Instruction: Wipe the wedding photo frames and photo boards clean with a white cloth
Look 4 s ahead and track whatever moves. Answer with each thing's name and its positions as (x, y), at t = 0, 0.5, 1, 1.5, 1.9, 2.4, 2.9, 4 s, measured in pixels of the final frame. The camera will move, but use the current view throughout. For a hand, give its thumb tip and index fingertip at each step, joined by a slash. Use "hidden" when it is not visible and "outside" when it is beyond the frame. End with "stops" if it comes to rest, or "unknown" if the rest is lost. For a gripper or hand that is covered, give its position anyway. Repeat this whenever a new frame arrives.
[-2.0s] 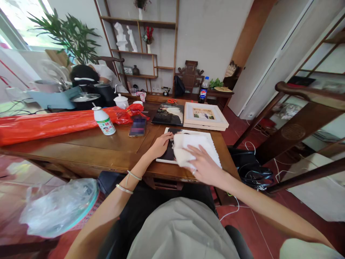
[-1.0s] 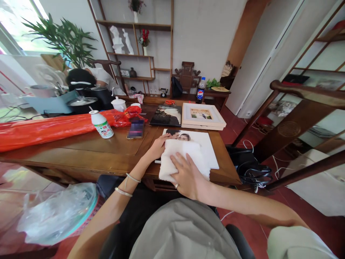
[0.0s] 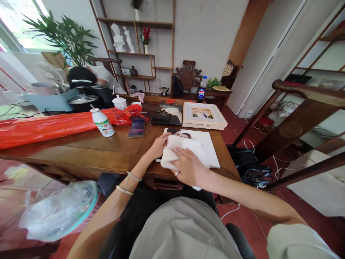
white cloth: (182, 154) (180, 135) (203, 139) (187, 153) (195, 134) (187, 154) (204, 139) (199, 156)
right hand: (172, 169)/(171, 164) (169, 128)/(167, 129) (196, 132)/(194, 133) (188, 173)/(178, 168) (187, 138)/(184, 139) (191, 173)/(182, 171) (198, 143)/(195, 144) (198, 180)/(187, 177)

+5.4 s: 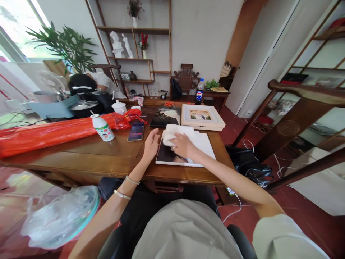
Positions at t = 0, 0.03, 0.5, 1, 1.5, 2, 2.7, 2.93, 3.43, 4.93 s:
white cloth: (180, 137) (175, 137) (180, 150) (217, 131) (218, 147) (228, 135) (209, 147) stops
wedding photo board with white back and yellow stand: (186, 147) (186, 147) (189, 150) (190, 132) (188, 131) (185, 142) (184, 147) stops
left hand: (157, 134)/(159, 129) (155, 134)/(157, 129) (154, 132)/(155, 131) (173, 141)/(174, 140) (165, 139)/(163, 136) (161, 137)/(160, 137) (169, 137)/(167, 139) (170, 138)/(168, 139) (172, 149)/(164, 140) (169, 147)/(172, 140)
right hand: (174, 147)/(168, 144) (172, 149)/(165, 146) (179, 173)/(177, 171) (198, 145)/(203, 147) (212, 129)/(215, 122) (236, 128)/(231, 125) (214, 160)/(204, 160) (213, 161)/(202, 160) (213, 162)/(202, 160) (212, 161)/(209, 165)

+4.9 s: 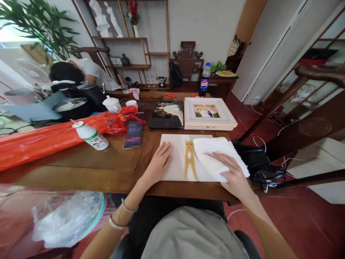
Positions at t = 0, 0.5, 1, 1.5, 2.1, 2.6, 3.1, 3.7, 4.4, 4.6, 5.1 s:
white cloth: (218, 157) (218, 155) (218, 154) (218, 153) (216, 153) (212, 145) (219, 170) (217, 157) (214, 149) (223, 179) (210, 144)
right hand: (223, 174)/(220, 181) (220, 172)/(221, 182) (223, 173)/(220, 180) (223, 172)/(219, 177) (221, 170)/(213, 170) (208, 154)/(201, 150) (221, 189)/(210, 188) (213, 168)/(208, 161) (206, 157)/(203, 152) (220, 195)/(211, 194) (199, 150)/(196, 147)

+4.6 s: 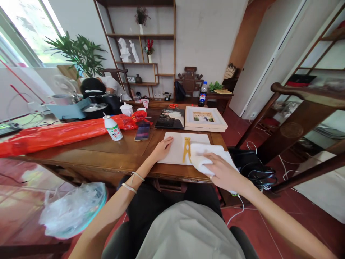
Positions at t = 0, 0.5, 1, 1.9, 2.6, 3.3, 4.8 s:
white cloth: (212, 160) (204, 138) (197, 148) (188, 140) (188, 137) (203, 137) (205, 139)
right hand: (210, 172)/(203, 172) (195, 143)/(193, 141) (194, 158)/(186, 155) (178, 149)/(175, 146) (178, 139)/(174, 135) (197, 141)/(194, 138) (197, 139)/(197, 138)

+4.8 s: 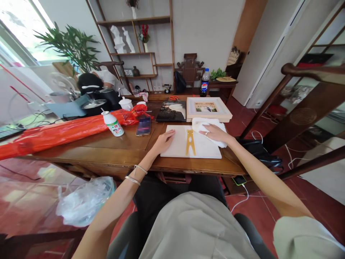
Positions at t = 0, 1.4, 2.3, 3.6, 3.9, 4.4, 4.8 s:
white cloth: (209, 130) (212, 145) (204, 139) (191, 149) (192, 136) (191, 143) (179, 126)
right hand: (200, 131)/(200, 130) (209, 150)/(202, 148) (196, 145)/(195, 141) (179, 167)/(177, 159) (179, 147)/(176, 141) (181, 151)/(177, 146) (172, 125)/(169, 124)

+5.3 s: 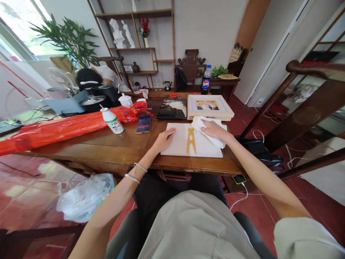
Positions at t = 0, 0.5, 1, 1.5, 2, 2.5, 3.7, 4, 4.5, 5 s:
white cloth: (209, 129) (217, 148) (212, 134) (212, 135) (217, 146) (209, 131) (205, 145) (202, 134) (198, 147) (192, 137)
right hand: (202, 128)/(198, 125) (219, 156)/(206, 154) (205, 139)/(201, 138) (202, 139)/(201, 137) (211, 150)/(207, 149) (200, 135)/(196, 133) (197, 160)/(191, 157) (191, 141)/(186, 141) (190, 163)/(187, 161) (174, 148)/(175, 144)

